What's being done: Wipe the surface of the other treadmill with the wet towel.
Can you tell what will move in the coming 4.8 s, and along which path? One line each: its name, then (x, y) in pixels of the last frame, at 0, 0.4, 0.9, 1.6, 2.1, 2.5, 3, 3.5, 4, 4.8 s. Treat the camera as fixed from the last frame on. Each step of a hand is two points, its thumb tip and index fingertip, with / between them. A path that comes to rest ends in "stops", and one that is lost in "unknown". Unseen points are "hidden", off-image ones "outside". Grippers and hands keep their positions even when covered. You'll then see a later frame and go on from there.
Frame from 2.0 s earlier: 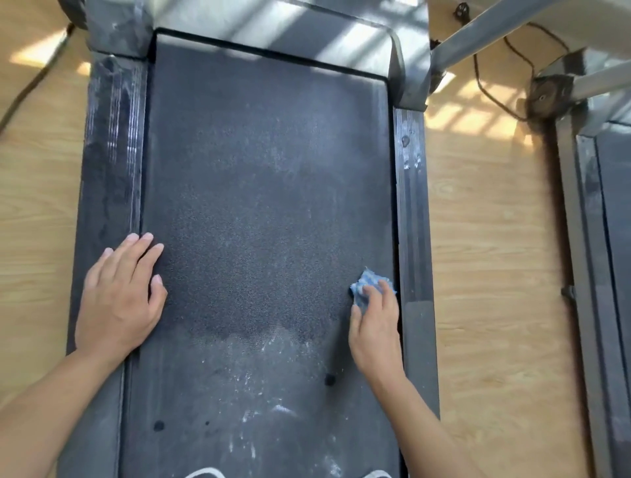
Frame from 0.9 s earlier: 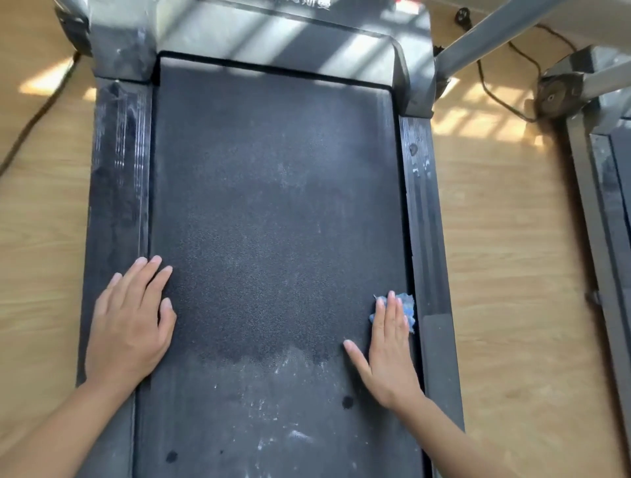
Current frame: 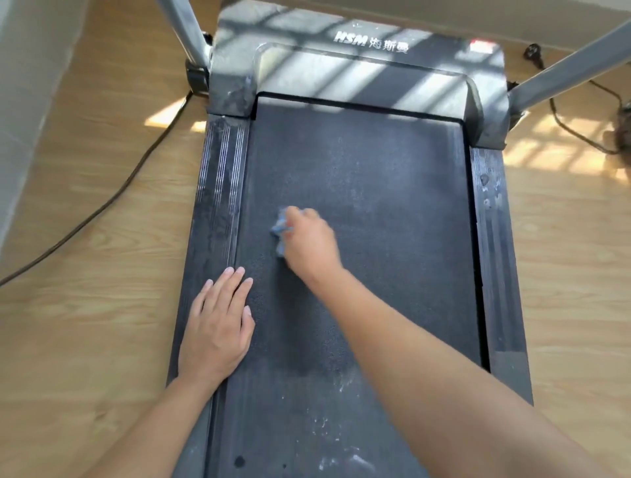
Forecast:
blue striped towel: (282, 233) (432, 256) (263, 256) (380, 274) (404, 292) (307, 285) (452, 311) (235, 306) (450, 347) (453, 364)
left hand: (242, 305)/(242, 278) (244, 308)/(243, 281) (242, 308)/(228, 295) (245, 308)/(234, 302) (242, 314)/(226, 310) (222, 316)/(229, 295) (218, 315)/(223, 294) (211, 324)/(221, 303) (226, 321)/(234, 300) (220, 311)/(242, 291)
right hand: (292, 241)/(288, 226) (435, 266)/(435, 252) (276, 260)/(275, 247) (384, 276)/(385, 265) (411, 301)/(410, 294) (316, 292)/(312, 281) (462, 323)/(463, 314) (243, 324)/(238, 311) (458, 364)/(453, 351) (468, 377)/(468, 368)

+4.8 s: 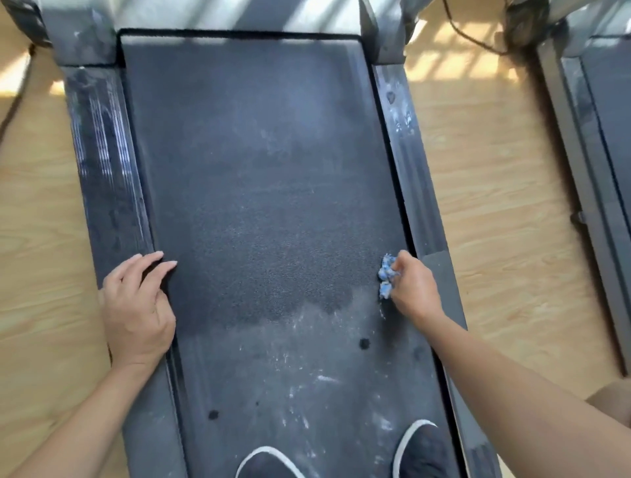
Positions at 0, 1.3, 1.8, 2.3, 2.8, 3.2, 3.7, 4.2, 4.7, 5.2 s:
blue striped towel: (387, 276) (388, 281) (345, 369) outside outside outside (238, 374) (188, 400) (190, 361) (196, 335)
left hand: (147, 289)/(168, 263) outside outside/(270, 431) outside outside outside outside/(146, 471) (217, 467)/(145, 460) (214, 465)/(147, 457) outside/(150, 458)
right hand: (402, 283)/(399, 275) (392, 269)/(394, 263) (350, 364)/(361, 359) outside outside outside (243, 379)/(238, 367) (195, 400)/(197, 395) (203, 353)/(197, 361) (201, 325)/(195, 327)

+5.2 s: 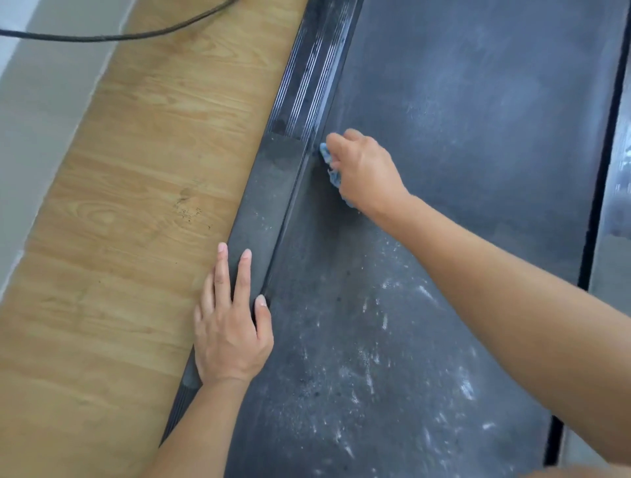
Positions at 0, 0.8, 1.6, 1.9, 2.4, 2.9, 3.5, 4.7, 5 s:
blue striped towel: (333, 172) (308, 325) (383, 215) (350, 328) (392, 257) (420, 196) (432, 197) (401, 179) (429, 338)
left hand: (260, 300)/(244, 255) (254, 293)/(244, 251) (252, 296)/(240, 252) (253, 299)/(244, 255) (252, 298)/(243, 257) (257, 296)/(243, 255) (277, 297)/(243, 255) stops
right hand: (341, 167)/(339, 162) (332, 339)/(314, 331) (390, 204)/(392, 204) (363, 314)/(360, 312) (404, 250)/(401, 244) (441, 187)/(439, 182) (454, 191)/(448, 183) (416, 165)/(417, 156) (441, 332)/(453, 330)

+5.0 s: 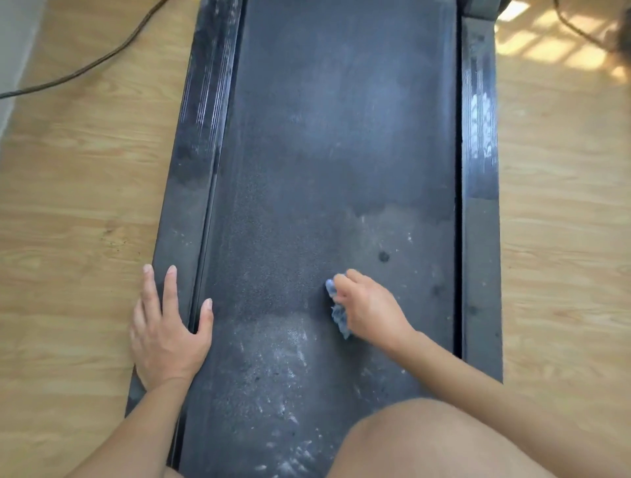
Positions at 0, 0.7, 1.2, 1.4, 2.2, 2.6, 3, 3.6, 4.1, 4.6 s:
blue striped towel: (338, 309) (351, 262) (333, 328) (325, 225) (388, 213) (369, 240) (385, 320) (407, 298) (429, 200) (427, 252)
right hand: (351, 302)/(351, 296) (357, 252)/(357, 250) (345, 328)/(344, 318) (337, 224)/(330, 212) (398, 218)/(396, 210) (383, 241)/(382, 232) (388, 320)/(392, 320) (419, 300)/(417, 302) (453, 200)/(443, 191) (440, 244)/(440, 242)

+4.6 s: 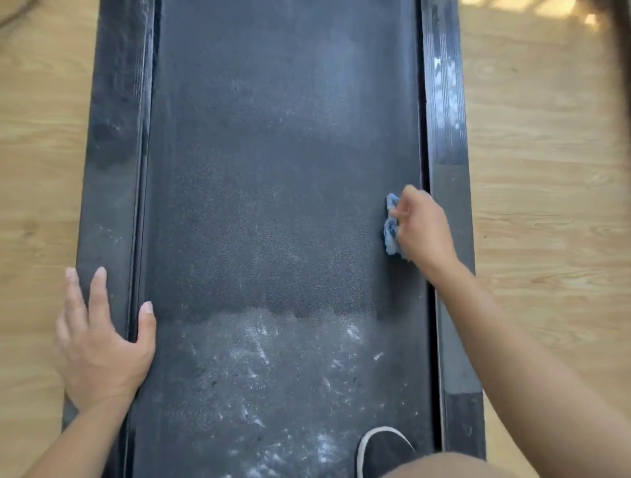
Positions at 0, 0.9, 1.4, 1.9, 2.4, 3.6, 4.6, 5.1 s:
blue striped towel: (392, 227) (167, 116) (403, 165) (165, 162) (398, 186) (407, 216) (405, 254) (189, 236)
right hand: (406, 217)/(405, 215) (131, 167)/(157, 120) (363, 191)/(402, 163) (122, 236)/(156, 164) (348, 220)/(394, 183) (359, 249)/(402, 212) (362, 282)/(403, 249) (176, 289)/(177, 239)

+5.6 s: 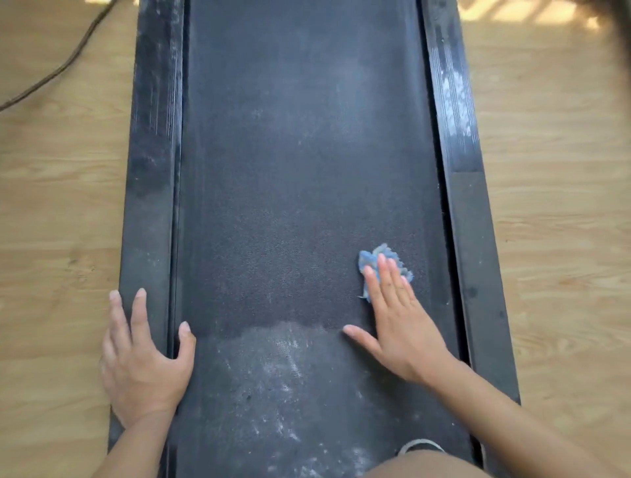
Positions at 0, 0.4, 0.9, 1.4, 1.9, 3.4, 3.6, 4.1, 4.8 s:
blue striped towel: (384, 270) (353, 292) (225, 315) (441, 315) (380, 421) outside outside outside outside
left hand: (185, 327)/(145, 294) (183, 324)/(145, 291) (164, 327)/(138, 295) (170, 327)/(143, 297) (284, 421)/(286, 400) outside outside outside outside
right hand: (351, 323)/(378, 267) (304, 352)/(340, 287) (227, 381)/(218, 322) (411, 347)/(436, 310) (395, 414)/(375, 397) outside outside outside outside

